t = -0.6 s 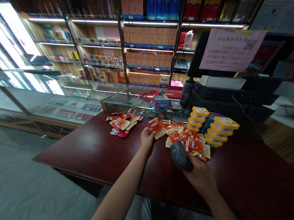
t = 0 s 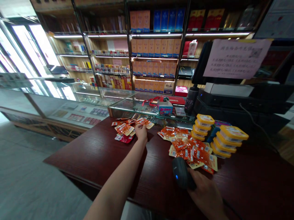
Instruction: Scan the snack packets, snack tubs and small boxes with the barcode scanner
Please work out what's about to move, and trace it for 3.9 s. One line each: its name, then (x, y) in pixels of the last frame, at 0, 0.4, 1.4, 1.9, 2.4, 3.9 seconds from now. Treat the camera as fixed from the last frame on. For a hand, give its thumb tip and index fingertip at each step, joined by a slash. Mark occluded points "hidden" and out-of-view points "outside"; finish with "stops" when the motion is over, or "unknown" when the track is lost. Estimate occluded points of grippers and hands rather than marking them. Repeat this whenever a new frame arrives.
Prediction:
black handheld barcode scanner: (181, 173) (181, 173) (182, 171) (185, 168) (189, 162) (186, 172)
orange snack packet: (147, 129) (139, 127) hidden hidden hidden hidden
orange snack packet: (165, 133) (165, 133) (168, 129) (160, 133) (162, 133) (137, 126)
right hand: (192, 183)/(187, 170) (191, 182)/(186, 170) (193, 180)/(187, 168) (192, 178)/(188, 165) (186, 171)/(186, 161) (195, 182)/(190, 171)

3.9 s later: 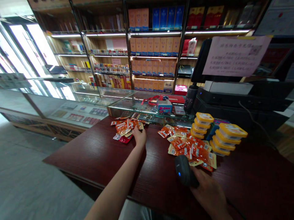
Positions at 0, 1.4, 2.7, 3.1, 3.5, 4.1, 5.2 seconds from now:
orange snack packet: (165, 131) (168, 132) (165, 133) (143, 138) (139, 139) (136, 140) (136, 141)
left hand: (144, 130)/(139, 125) (170, 139)/(166, 137) (166, 136)/(163, 136) (140, 137)/(141, 137) (146, 149)/(149, 143) (142, 147)/(147, 145) (174, 146)/(171, 149)

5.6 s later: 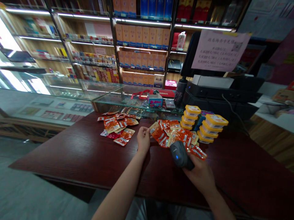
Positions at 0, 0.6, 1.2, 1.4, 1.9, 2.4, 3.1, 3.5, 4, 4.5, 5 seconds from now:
black handheld barcode scanner: (181, 155) (177, 154) (179, 162) (178, 162) (179, 163) (179, 163) (181, 162) (181, 163) (181, 156) (183, 154) (183, 161)
orange snack packet: (158, 134) (159, 135) (148, 133) (134, 130) (120, 133) (116, 133) stops
orange snack packet: hidden hidden hidden hidden hidden (174, 139) (177, 137) (173, 140) (161, 127) (162, 127) (153, 125)
left hand: (151, 129)/(149, 131) (151, 130)/(150, 132) (139, 125)/(139, 128) (125, 121)/(126, 124) (127, 136)/(127, 129) (127, 138)/(128, 133) (175, 147)/(178, 139) (171, 140)/(171, 140) (162, 133)/(157, 132) (162, 133)/(158, 132) (151, 127)/(148, 127)
right hand: (184, 164)/(182, 154) (175, 164)/(174, 153) (187, 169)/(183, 158) (187, 169)/(183, 158) (186, 170)/(184, 159) (187, 170)/(185, 160) (188, 170)/(186, 158) (189, 169)/(186, 159) (182, 165)/(181, 155) (182, 163)/(181, 155) (190, 169)/(188, 158)

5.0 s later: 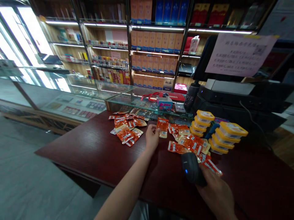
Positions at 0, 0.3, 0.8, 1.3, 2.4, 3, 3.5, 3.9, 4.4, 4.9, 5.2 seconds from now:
black handheld barcode scanner: (192, 169) (193, 169) (192, 171) (191, 171) (205, 168) (192, 162) (192, 163) (191, 168) (190, 171) (192, 169) (207, 167)
orange snack packet: (162, 127) (130, 120) (98, 139) (108, 132) (108, 132) (108, 132) (108, 132) (108, 132) hidden hidden hidden
orange snack packet: (177, 148) (177, 148) (177, 148) (177, 148) (173, 151) (169, 138) (167, 136) (121, 118) (109, 129) stops
left hand: (159, 129)/(157, 128) (127, 121)/(125, 121) (106, 132)/(104, 133) (122, 129)/(122, 126) (177, 152)/(173, 149) (174, 144)/(169, 135) (169, 141)/(165, 136) (122, 121)/(118, 116) (111, 129)/(108, 127) (125, 127)/(123, 122) (160, 139)/(161, 133)
right hand: (199, 178)/(197, 166) (200, 178)/(199, 168) (199, 181)/(197, 170) (197, 180)/(196, 169) (209, 179)/(208, 166) (187, 173)/(188, 167) (196, 174)/(196, 162) (197, 176)/(196, 166) (196, 180)/(195, 169) (200, 178)/(198, 167) (212, 177)/(212, 165)

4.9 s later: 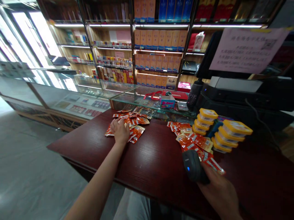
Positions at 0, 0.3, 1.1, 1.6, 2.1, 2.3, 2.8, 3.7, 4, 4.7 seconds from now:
black handheld barcode scanner: (194, 166) (209, 165) (214, 169) (189, 163) (190, 161) (188, 162) (193, 164) (192, 163) (195, 161) (201, 161)
orange snack packet: (174, 126) (174, 126) (177, 127) (164, 133) (164, 132) (163, 133) (140, 117) (121, 120) hidden hidden
orange snack packet: hidden hidden hidden (174, 126) (174, 126) (174, 126) (174, 126) (174, 126) (174, 126) (182, 125)
left hand: (128, 124)/(126, 119) (162, 136)/(163, 131) (177, 133)/(178, 130) (165, 129)/(163, 127) (165, 130)/(163, 126) (164, 129)/(163, 128) (139, 119)/(135, 117) (130, 120)/(128, 116) (151, 124)/(150, 119) (184, 125)/(179, 126)
right hand: (201, 175)/(200, 165) (214, 175)/(215, 163) (218, 180)/(218, 167) (188, 173)/(187, 164) (186, 171)/(187, 165) (191, 172)/(190, 162) (197, 172)/(199, 162) (197, 172)/(198, 162) (201, 170)/(200, 160) (203, 168)/(207, 159)

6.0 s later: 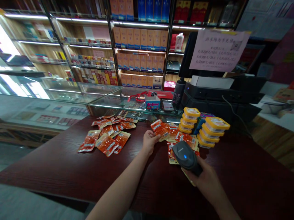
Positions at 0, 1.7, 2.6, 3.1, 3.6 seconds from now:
black handheld barcode scanner: (186, 157) (184, 162) (183, 162) stops
orange snack packet: hidden (161, 129) (168, 127) (168, 127) (159, 126)

